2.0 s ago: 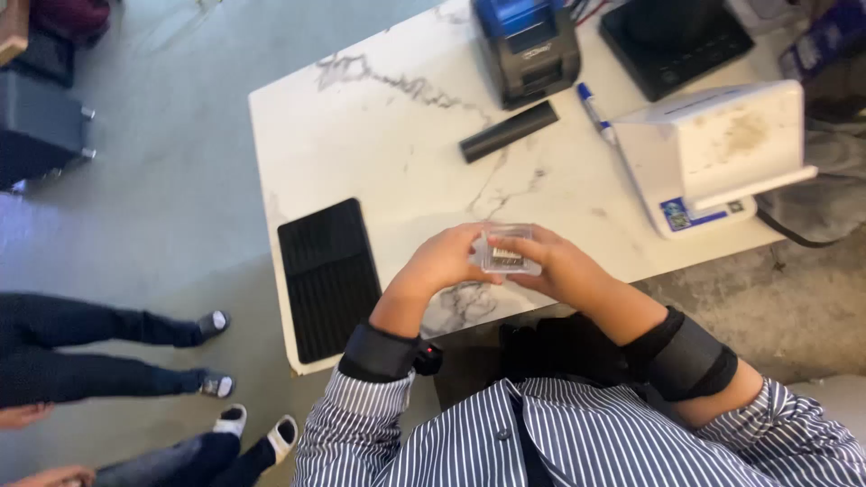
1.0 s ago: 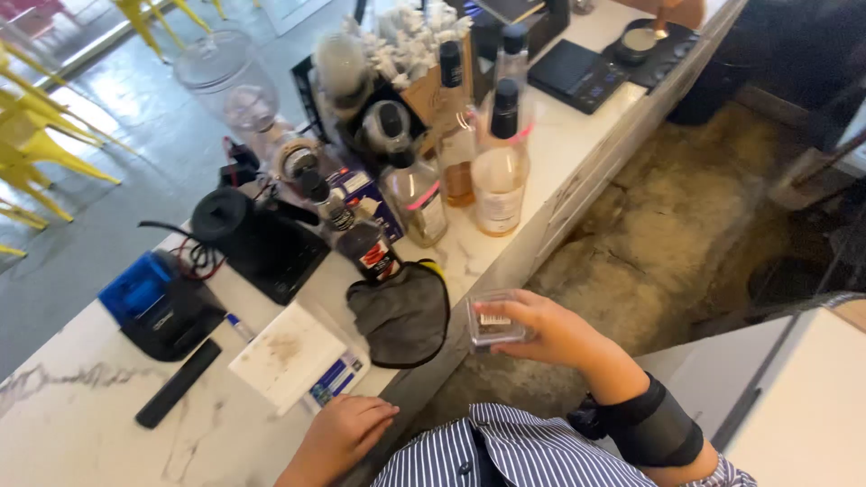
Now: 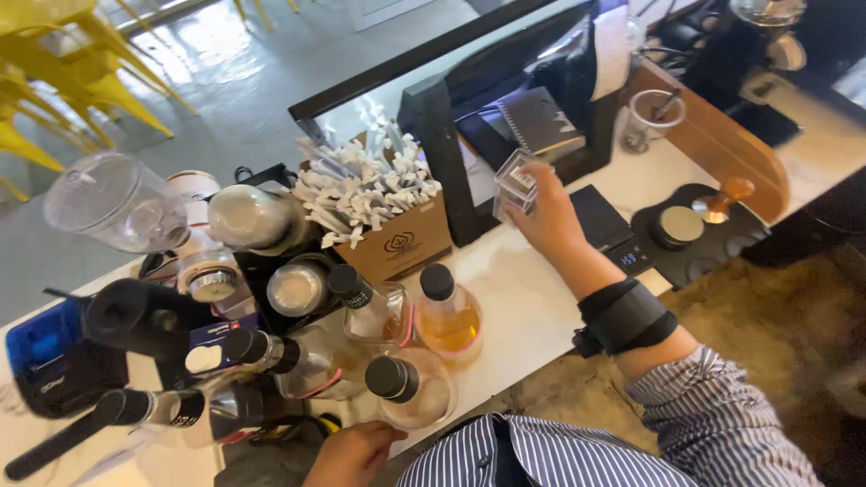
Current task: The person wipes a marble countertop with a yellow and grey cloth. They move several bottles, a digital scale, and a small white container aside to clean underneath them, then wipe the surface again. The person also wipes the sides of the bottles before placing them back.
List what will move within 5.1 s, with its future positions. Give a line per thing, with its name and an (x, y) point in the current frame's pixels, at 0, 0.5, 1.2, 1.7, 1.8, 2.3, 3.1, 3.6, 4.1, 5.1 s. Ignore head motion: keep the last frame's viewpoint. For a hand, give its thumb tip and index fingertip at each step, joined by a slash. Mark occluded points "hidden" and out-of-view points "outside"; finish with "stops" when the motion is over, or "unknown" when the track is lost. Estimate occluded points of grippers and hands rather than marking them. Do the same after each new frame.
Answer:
small clear plastic box: (518, 183) (481, 148) (482, 155) (475, 171) stops
left hand: (380, 451)/(401, 433) (475, 435)/(469, 416) (552, 355)/(540, 349) (567, 317)/(550, 298) (564, 321)/(548, 305) (558, 324)/(543, 302) (544, 307)/(534, 302) (548, 297)/(529, 291) (545, 296)/(529, 288) (527, 291)/(516, 291)
right hand: (509, 208)/(527, 169) (492, 168)/(491, 127) (512, 170)/(509, 117) (721, 176)/(710, 153) (749, 184)/(738, 167) (765, 195)/(768, 169) (742, 200)/(753, 183) (746, 214)/(758, 197) (752, 219)/(764, 192) (751, 215)/(764, 189)

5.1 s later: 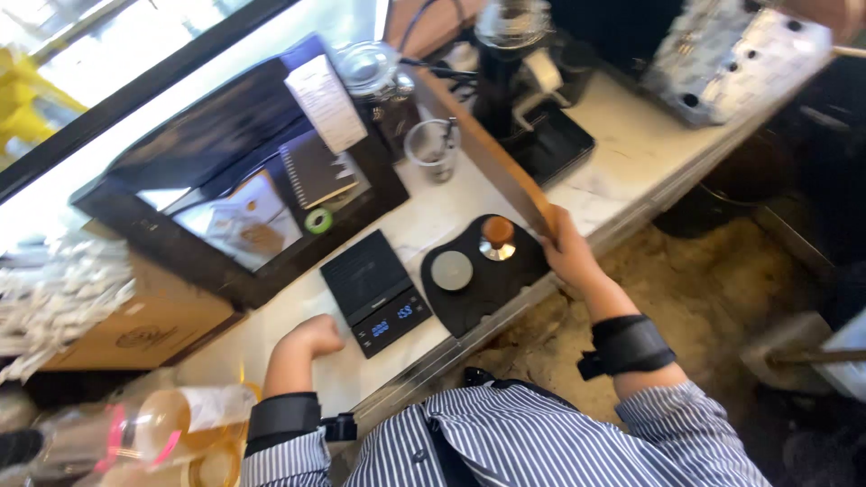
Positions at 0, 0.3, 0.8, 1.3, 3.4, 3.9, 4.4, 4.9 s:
yellow cloth: hidden hidden hidden hidden hidden outside (725, 190) (577, 202)
left hand: (336, 344)/(332, 343) (327, 341)/(322, 345) (331, 358)/(322, 342) (327, 385)/(324, 360) (469, 354)/(457, 353) (456, 401)/(445, 397) (432, 462)/(425, 461) outside
right hand: (544, 237)/(553, 206) (540, 259)/(554, 225) (468, 387)/(456, 359) (383, 411)/(366, 374) unknown

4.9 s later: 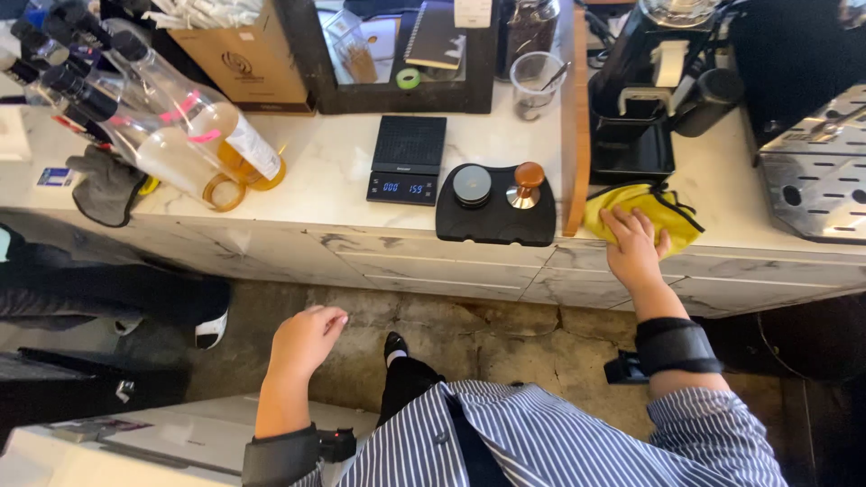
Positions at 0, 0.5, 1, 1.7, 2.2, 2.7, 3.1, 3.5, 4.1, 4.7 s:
yellow cloth: (645, 216) (600, 240) (301, 185) (272, 183) (419, 251) (464, 271) (818, 440) outside hidden hidden
grey and yellow cloth: (108, 187) (108, 187) (108, 187) (122, 174) (247, 204) (373, 235) (482, 232) (543, 295) (520, 260) (375, 181)
left hand: (342, 318)/(342, 316) (331, 256)/(343, 254) (217, 216)/(227, 206) (117, 184)/(72, 153) unknown
right hand: (613, 249)/(603, 215) (608, 255)/(615, 239) (319, 228)/(304, 191) (294, 200)/(300, 183) (426, 266)/(440, 254) (474, 282)/(485, 269) (798, 472)/(828, 473) outside (504, 303)/(513, 261) (357, 133)/(365, 123)

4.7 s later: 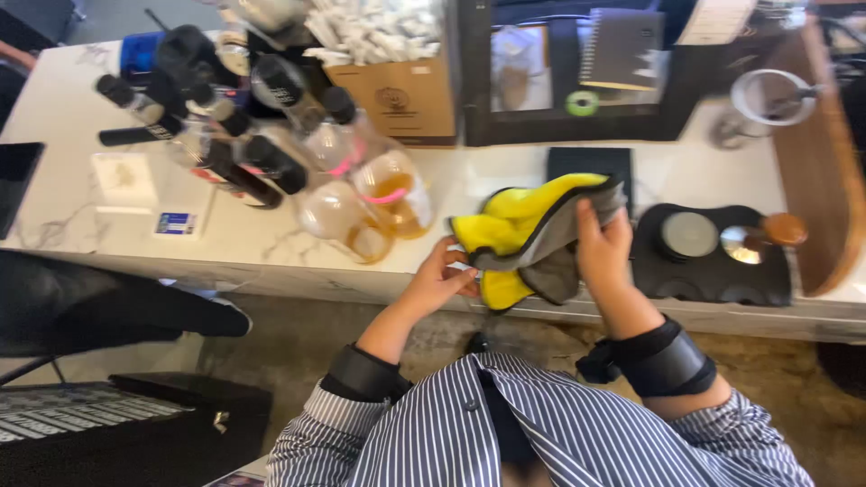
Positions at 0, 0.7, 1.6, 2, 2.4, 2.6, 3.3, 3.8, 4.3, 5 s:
grey and yellow cloth: (539, 238) (404, 184) (431, 177) (450, 182) (444, 217) (456, 200) (454, 214) (444, 225) (435, 264) (93, 206)
nearly empty clear syrup bottle: (333, 211) (333, 211) (330, 215) (335, 211) (335, 207) (334, 207) (321, 205) (288, 213) (155, 238) (166, 212)
left hand: (468, 271)/(461, 238) (323, 263)/(327, 256) (339, 254)/(330, 215) (340, 251)/(325, 207) (345, 251)/(326, 207) (344, 253)/(328, 211) (317, 241)/(276, 197) (277, 214)/(244, 184) (135, 238)/(119, 205) (154, 219)/(156, 177)
right hand: (581, 204)/(586, 191) (496, 201)/(471, 183) (417, 224)/(422, 183) (445, 214)/(447, 178) (444, 270)/(433, 231) (452, 240)/(447, 204) (437, 256)/(433, 220) (439, 268)/(430, 232) (454, 266)/(460, 252) (186, 258)/(193, 202)

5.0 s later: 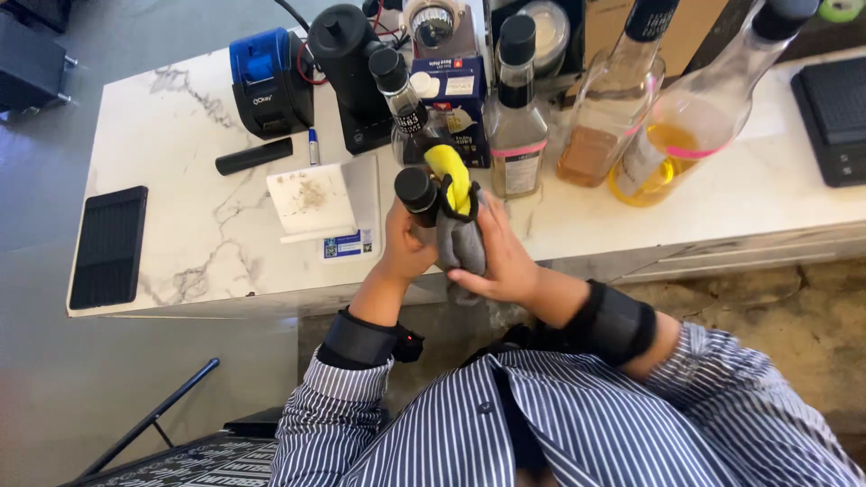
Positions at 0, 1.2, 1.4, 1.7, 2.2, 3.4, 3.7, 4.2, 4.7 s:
grey and yellow cloth: (457, 219) (493, 250) (490, 250) (485, 244) (477, 236) (445, 242) (435, 242) (445, 239) (507, 250)
nearly empty clear syrup bottle: (430, 223) (415, 261) (307, 289) (123, 269) (57, 156) (185, 46) stops
dark syrup bottle with red label: (413, 124) (413, 124) (413, 124) (413, 124) (413, 124) (413, 124) (413, 124) (413, 124) (417, 143)
left hand: (447, 230)/(433, 179) (410, 274)/(387, 242) (287, 313)/(241, 274) (92, 281)/(51, 255) (37, 124)/(11, 108) (169, 8)/outside (150, 51)/(97, 26) (308, 178)/(293, 120) (434, 101)/(414, 73)
right hand: (459, 273)/(478, 201) (513, 293)/(495, 286) (514, 293)/(492, 284) (497, 286)/(477, 271) (465, 268)/(457, 254) (428, 271)/(421, 256) (421, 274)/(411, 256) (452, 265)/(436, 251) (518, 282)/(503, 262)

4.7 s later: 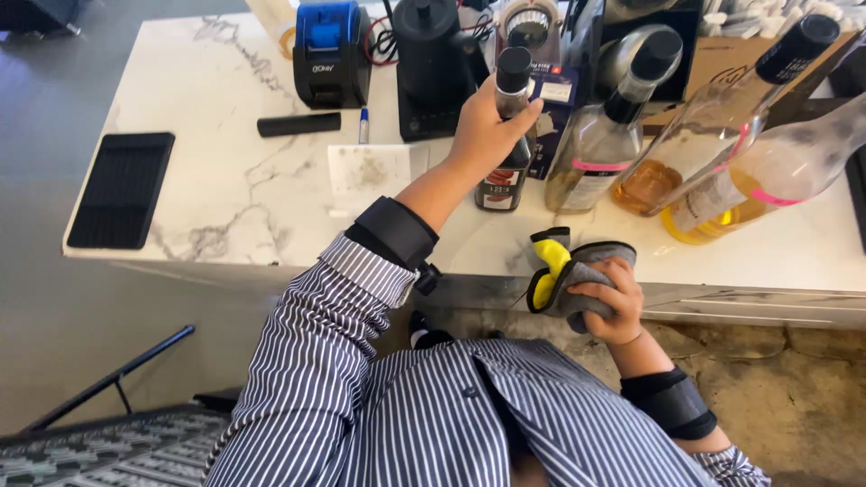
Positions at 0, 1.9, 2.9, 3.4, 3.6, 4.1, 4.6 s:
grey and yellow cloth: (579, 275) hidden (290, 204) (280, 236) (222, 177) (325, 217) (272, 163)
dark syrup bottle with red label: (506, 152) (196, 166) (198, 182) (204, 182) (195, 157) (204, 154) (194, 190)
left hand: (543, 114)/(525, 81) (185, 129)/(178, 122) (184, 160)/(185, 146) (191, 170)/(197, 161) (187, 130)/(186, 111) (195, 128)/(192, 119) (169, 176)/(182, 159)

